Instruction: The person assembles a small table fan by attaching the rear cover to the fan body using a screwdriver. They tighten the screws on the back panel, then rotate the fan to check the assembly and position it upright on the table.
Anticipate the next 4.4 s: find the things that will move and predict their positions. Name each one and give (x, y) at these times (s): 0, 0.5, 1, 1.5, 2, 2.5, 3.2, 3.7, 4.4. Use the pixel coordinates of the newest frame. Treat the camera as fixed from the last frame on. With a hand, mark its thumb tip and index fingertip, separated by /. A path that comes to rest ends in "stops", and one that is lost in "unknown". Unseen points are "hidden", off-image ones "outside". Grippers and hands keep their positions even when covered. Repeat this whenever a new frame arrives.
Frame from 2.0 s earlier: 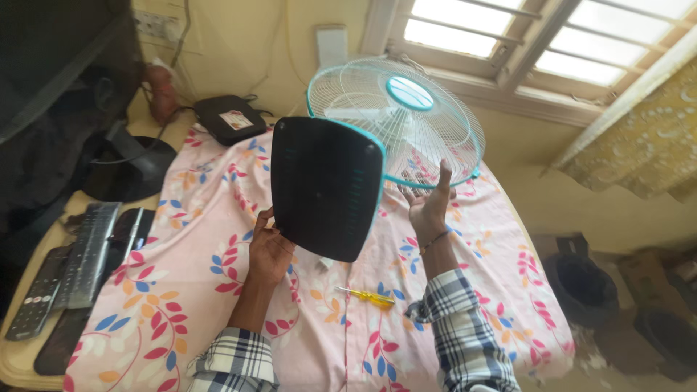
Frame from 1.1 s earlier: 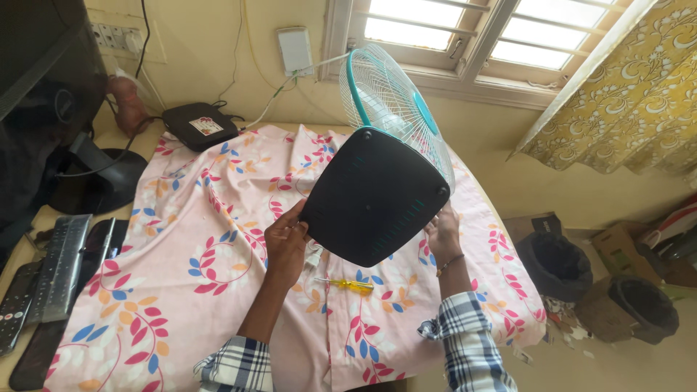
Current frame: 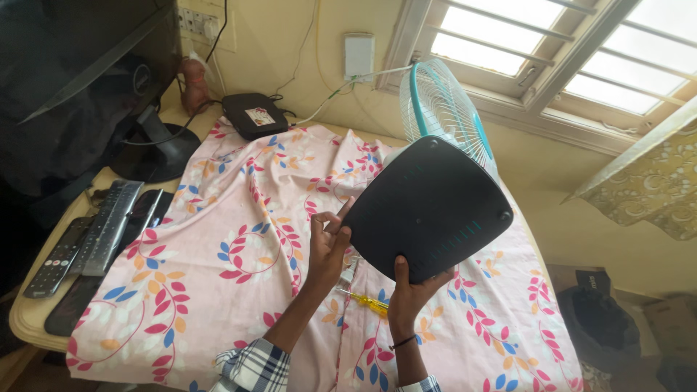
yellow-handled screwdriver: (365, 301) (365, 301) (365, 301) (365, 301) (362, 300) (378, 266) (348, 253) stops
left hand: (348, 228)/(340, 220) (352, 234)/(343, 225) (349, 235)/(341, 229) (332, 222)/(324, 217) (337, 226)/(329, 218) (346, 221)/(338, 209) (339, 223)/(334, 211) (340, 226)/(334, 214) (343, 229)/(336, 217)
right hand: (400, 255)/(447, 249) (402, 256)/(443, 247) (398, 255)/(439, 247) (407, 269)/(408, 251) (370, 305)/(372, 299) (377, 278)/(386, 270) (349, 269)/(354, 253) (344, 268)/(348, 251) (343, 264)/(351, 249)

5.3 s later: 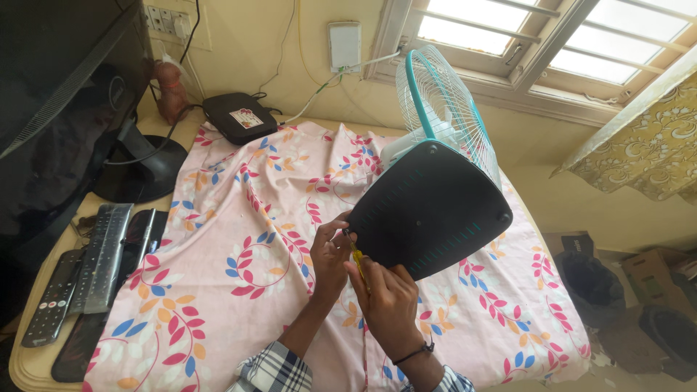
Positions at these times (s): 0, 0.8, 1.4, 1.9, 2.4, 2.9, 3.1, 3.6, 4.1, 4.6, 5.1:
left hand: (354, 236)/(346, 224) (353, 235)/(345, 223) (355, 235)/(348, 225) (337, 263)/(349, 223) (355, 243)/(348, 228) (357, 239)/(349, 228) (359, 241)/(350, 229) (357, 239)/(347, 228) (354, 244)/(346, 228) (355, 239)/(349, 230) (357, 239)/(349, 230)
right hand: (348, 267)/(362, 264) (342, 271)/(363, 267) (331, 278)/(355, 258) (337, 275)/(348, 253) (337, 265)/(351, 258) (347, 279)/(356, 259) (360, 274)/(371, 255) (344, 276)/(365, 265) (340, 278)/(353, 268) (351, 274)/(363, 269) (338, 283)/(366, 270)

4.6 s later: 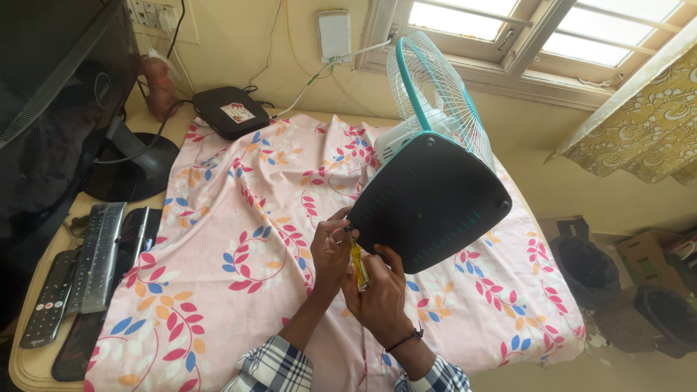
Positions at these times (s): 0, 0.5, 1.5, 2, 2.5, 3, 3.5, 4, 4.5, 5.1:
right hand: (348, 266)/(359, 260) (335, 275)/(363, 262) (336, 266)/(361, 259) (339, 275)/(351, 255) (345, 265)/(355, 254) (351, 274)/(360, 254) (353, 263)/(367, 257) (355, 272)/(362, 261) (346, 268)/(367, 262) (360, 263)/(366, 260)

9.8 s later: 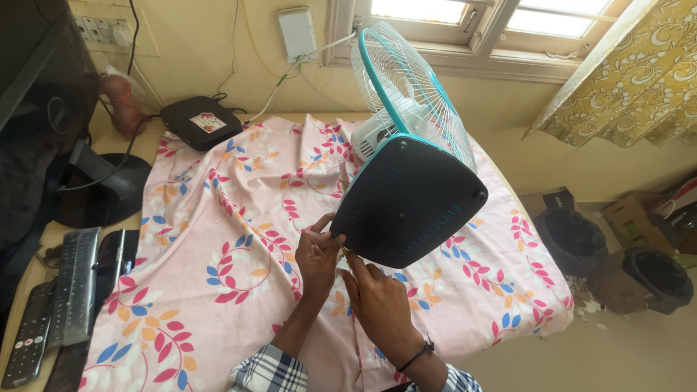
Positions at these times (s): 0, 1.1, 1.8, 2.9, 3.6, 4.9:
right hand: (347, 274)/(350, 250) (352, 275)/(349, 255) (353, 268)/(348, 244) (358, 271)/(351, 247) (359, 257)/(352, 256) (370, 279)/(361, 259)

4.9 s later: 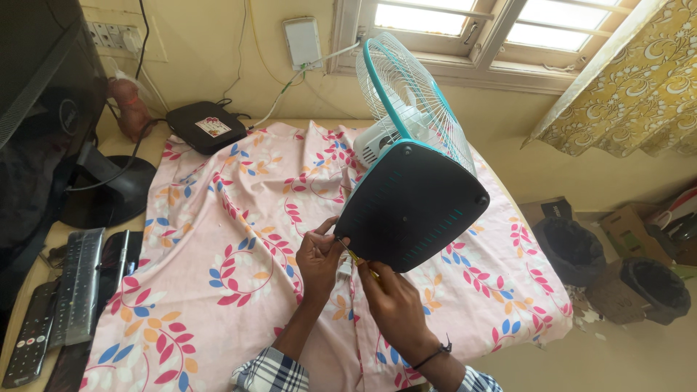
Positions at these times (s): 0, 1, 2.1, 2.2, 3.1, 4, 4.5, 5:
yellow-handled screwdriver: (357, 259) hidden (350, 256) (351, 255) (381, 271) (359, 259) (351, 258) (352, 259)
left hand: (345, 238)/(329, 240) (345, 239)/(331, 243) (346, 239)/(331, 243) (345, 239)/(330, 243) (346, 243)/(335, 224) (342, 242)/(338, 222) (345, 242)/(342, 224) (347, 243)/(345, 225)
right hand: (371, 283)/(362, 263) (353, 276)/(352, 251) (359, 276)/(356, 263) (355, 270)/(357, 265) (385, 280)/(389, 266) (365, 282)/(361, 260) (359, 283)/(355, 261) (347, 279)/(355, 268)

